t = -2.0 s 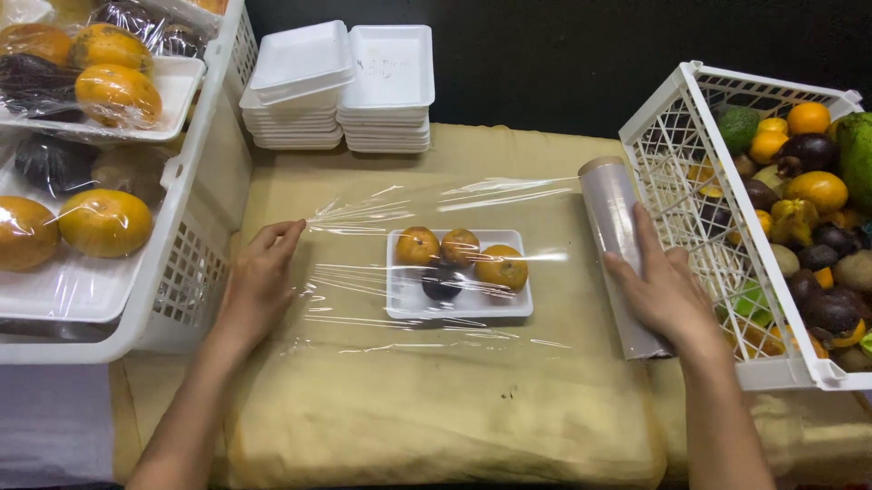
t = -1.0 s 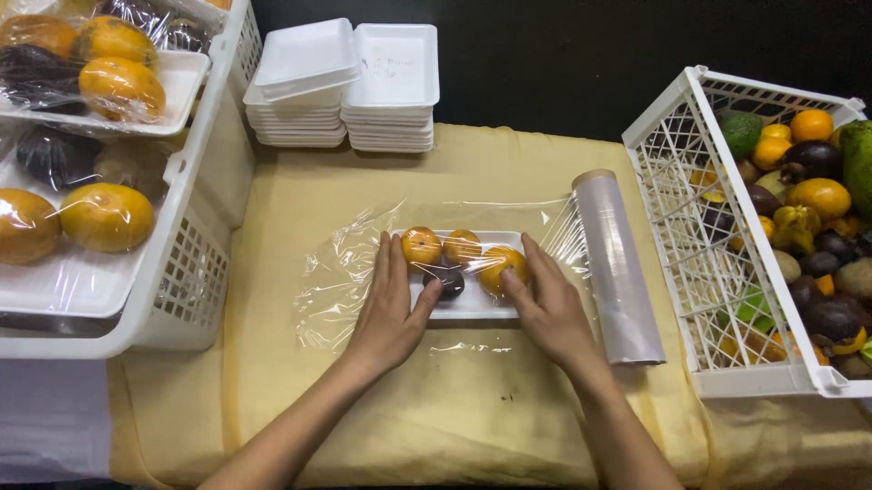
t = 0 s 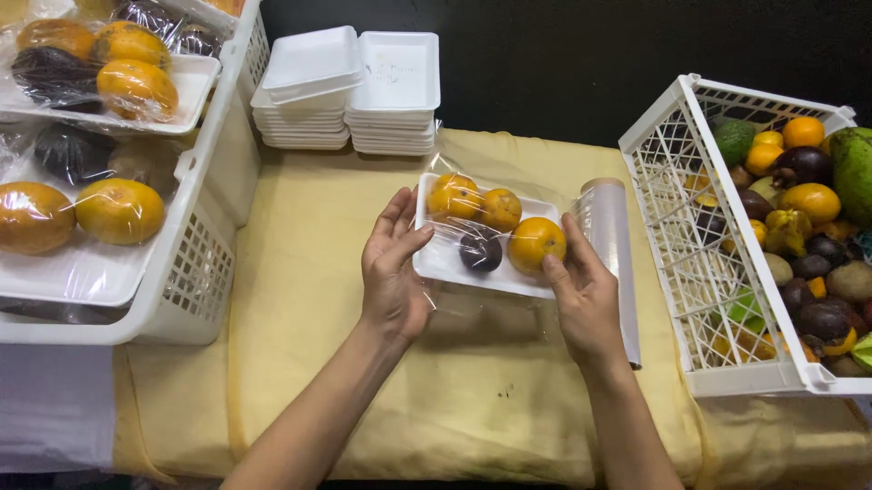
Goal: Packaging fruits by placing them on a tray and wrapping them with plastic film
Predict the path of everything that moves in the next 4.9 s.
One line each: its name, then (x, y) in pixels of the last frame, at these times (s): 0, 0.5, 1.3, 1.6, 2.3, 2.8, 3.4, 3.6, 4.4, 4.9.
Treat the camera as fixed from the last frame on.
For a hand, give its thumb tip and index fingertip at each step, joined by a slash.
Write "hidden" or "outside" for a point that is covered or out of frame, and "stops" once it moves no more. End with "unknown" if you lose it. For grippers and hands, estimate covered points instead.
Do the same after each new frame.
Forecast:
roll of plastic film: (610, 272) (610, 272) (614, 269) (535, 257) (522, 259) (515, 277) (509, 273) (502, 267) (457, 220) (465, 247)
white tray of orange and dark fruits: (490, 237) (503, 245) (565, 235) (556, 229) (523, 230) (530, 244) (522, 235) (515, 223) (520, 228) (488, 219)
left hand: (435, 233)/(408, 192) (465, 217)/(465, 208) (526, 247)/(519, 224) (522, 245)/(514, 224) (473, 219)/(482, 217) (477, 227)/(496, 228) (422, 238)/(423, 233) (461, 265)/(446, 258) (479, 277)/(434, 211) (409, 257)/(406, 254)
right hand: (552, 259)/(571, 217) (561, 257)/(586, 209) (628, 307)/(628, 268) (600, 288)/(593, 260) (612, 233)/(557, 227) (609, 225)/(563, 230) (588, 237)/(555, 224) (586, 228)/(551, 215) (589, 232)/(562, 217) (542, 216)/(526, 211)

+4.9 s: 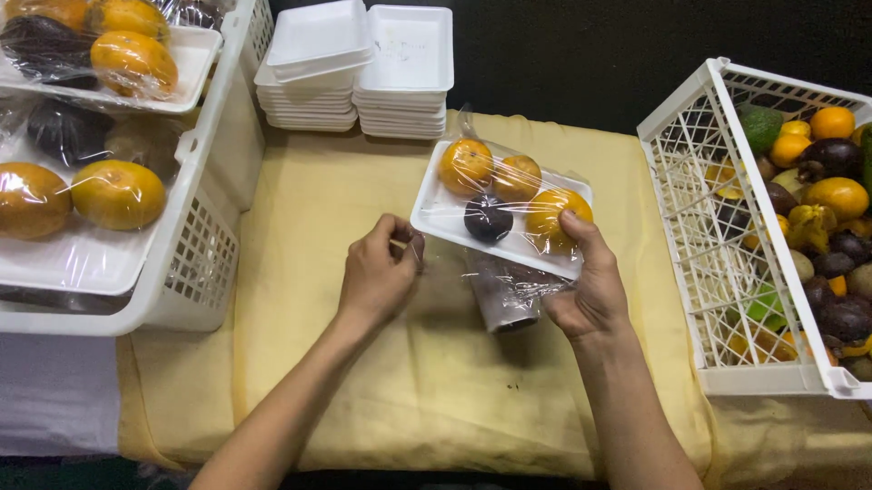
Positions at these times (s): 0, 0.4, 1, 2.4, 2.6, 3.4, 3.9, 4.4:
roll of plastic film: (490, 242) (492, 243) (497, 245) (454, 219) (413, 216) (409, 183) (426, 191) (427, 195)
white tray of orange and dark fruits: (503, 208) (506, 208) (517, 212) (533, 196) (571, 220) (458, 254) (447, 261) (447, 261)
left hand: (419, 245)/(415, 243) (513, 321)/(488, 292) (511, 321)/(492, 315) (449, 234)/(419, 223) (405, 209)/(404, 204) (384, 168)/(398, 200) (413, 175)/(412, 205) (378, 184)/(407, 162)
right hand: (562, 206)/(542, 199) (566, 211)/(542, 204) (573, 217)/(558, 211) (619, 194)/(580, 179) (658, 221)/(618, 202) (489, 250)/(518, 218) (487, 230)/(522, 188) (429, 178)/(434, 180)

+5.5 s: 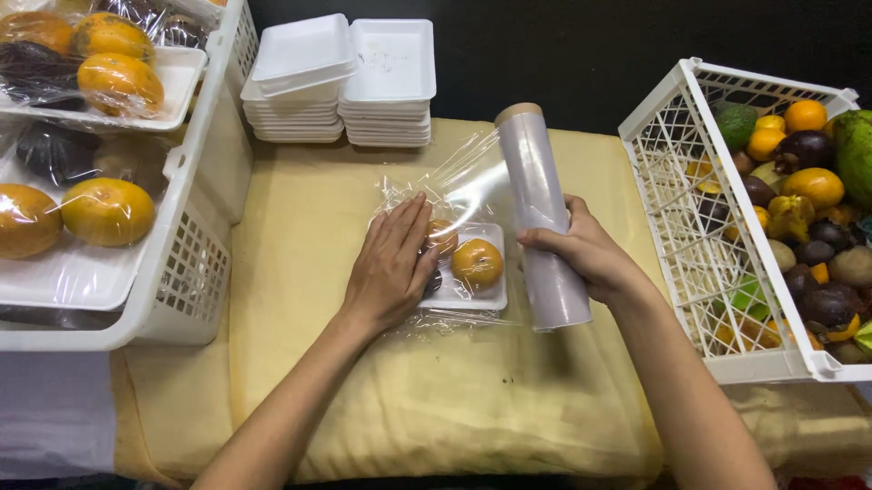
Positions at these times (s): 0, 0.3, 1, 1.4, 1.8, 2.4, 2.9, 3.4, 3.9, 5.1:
roll of plastic film: (541, 218) (570, 236) (589, 257) (593, 255) (596, 256) stops
left hand: (438, 251)/(431, 209) (451, 266)/(434, 211) (452, 273)/(436, 217) (541, 261)/(562, 234) (545, 273)/(571, 277) (561, 257)/(550, 243) (543, 263)/(562, 256) (549, 326)/(556, 319) (525, 339)/(545, 345) (560, 228)/(570, 228)
right hand: (512, 236)/(545, 205) (546, 235)/(587, 183) (588, 254)/(591, 214) (593, 254)/(593, 214) (592, 255)/(589, 223) (583, 272)/(572, 294) (600, 259)/(611, 222) (583, 258)/(595, 223) (590, 258)/(599, 225) (597, 261)/(601, 223)

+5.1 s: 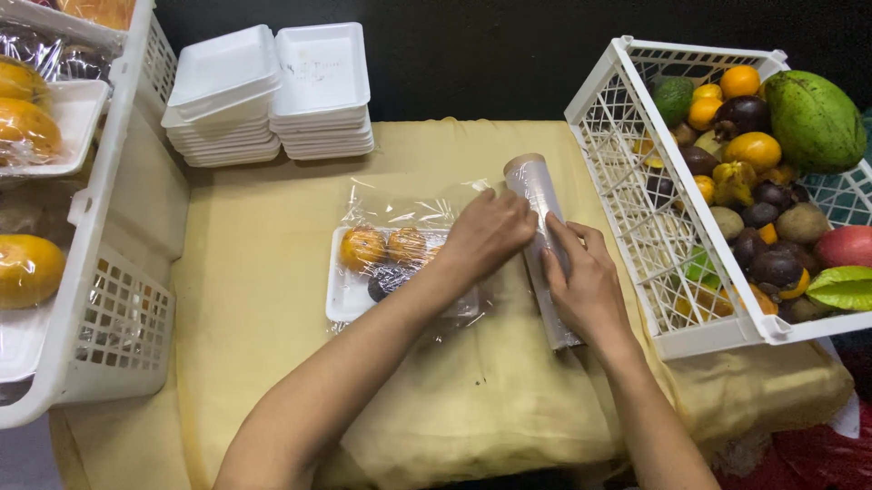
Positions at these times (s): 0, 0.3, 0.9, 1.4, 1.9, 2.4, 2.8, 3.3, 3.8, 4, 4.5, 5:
roll of plastic film: (548, 253) (550, 253) (548, 252) (541, 253) (546, 253) (604, 252) (618, 255) stops
white tray of orange and dark fruits: (402, 272) (402, 272) (402, 272) (413, 267) (417, 261) (416, 266) (417, 272) stops
left hand: (511, 223)/(521, 222) (503, 225)/(521, 207) (506, 185)/(512, 187) (479, 163)/(485, 162) (445, 153)/(444, 147) (470, 149)/(466, 133) (478, 148)/(471, 129) (463, 182)/(455, 194) (464, 159)/(456, 165) (458, 151)/(453, 160) (452, 171)/(464, 177) (468, 179)/(472, 181)
right hand: (548, 253)/(548, 215) (546, 253)/(548, 216) (545, 250)/(547, 216) (537, 255)/(537, 217) (544, 255)/(544, 217) (594, 260)/(596, 222) (484, 216)/(484, 196) (517, 226)/(512, 240) (524, 229)/(517, 236) (523, 235)/(515, 237) (508, 263)/(494, 249) (447, 252)/(479, 203)

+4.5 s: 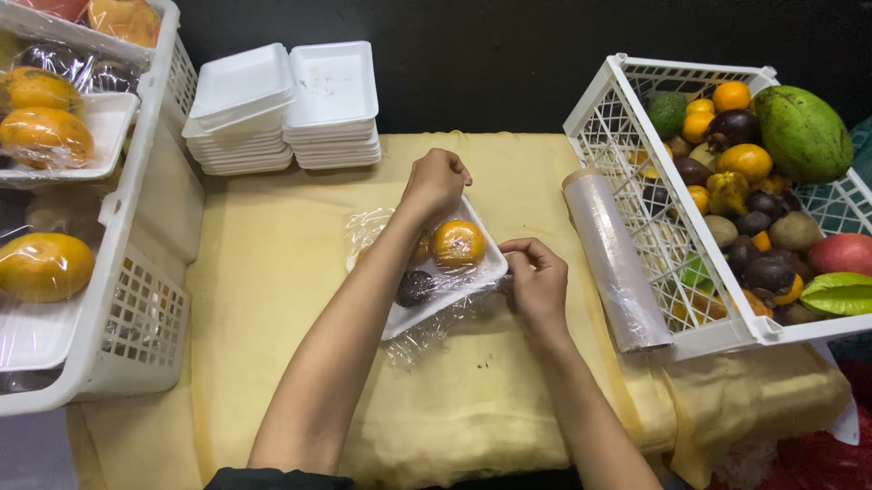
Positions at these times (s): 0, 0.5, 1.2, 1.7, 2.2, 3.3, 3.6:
white tray of orange and dark fruits: (428, 268) (426, 273) (440, 292) (440, 291) (439, 310) (462, 240) (450, 236)
left hand: (457, 178)/(468, 183) (472, 186)/(476, 188) (408, 223)/(407, 228) (397, 243)/(421, 238) (413, 241)/(431, 245) (408, 181)/(425, 197) (380, 179)/(399, 169)
right hand: (510, 265)/(496, 251) (451, 252)/(482, 207) (488, 234)/(498, 214) (495, 241)/(474, 234) (435, 289)/(438, 267) (502, 234)/(498, 234) (482, 236)/(502, 213)

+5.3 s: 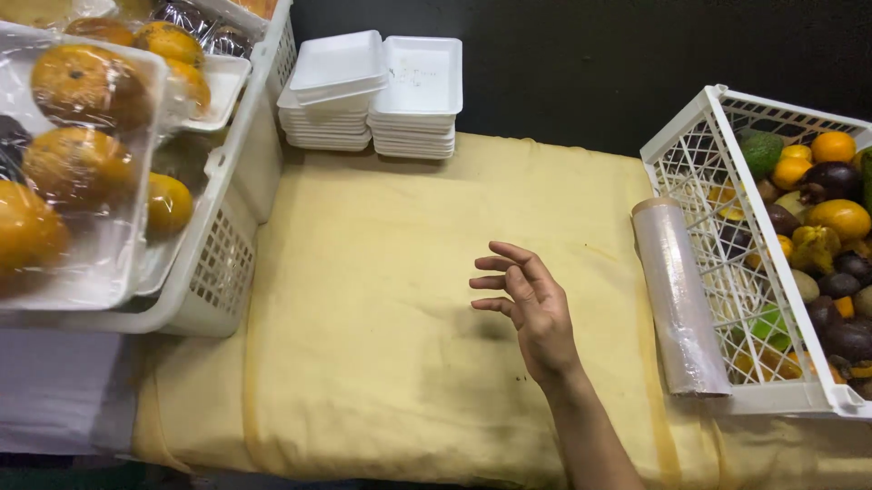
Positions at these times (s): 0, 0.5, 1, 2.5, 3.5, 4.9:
empty white foam tray: (337, 65) (337, 65) (337, 65) (479, 185) (473, 269) (470, 270)
large green mango: (868, 184) (868, 184) (868, 184) (868, 184) (868, 184) outside
right hand: (515, 269)/(494, 246) (513, 270)/(495, 253) (544, 234)/(534, 221) (597, 222)/(571, 208) (552, 279)/(564, 231) outside

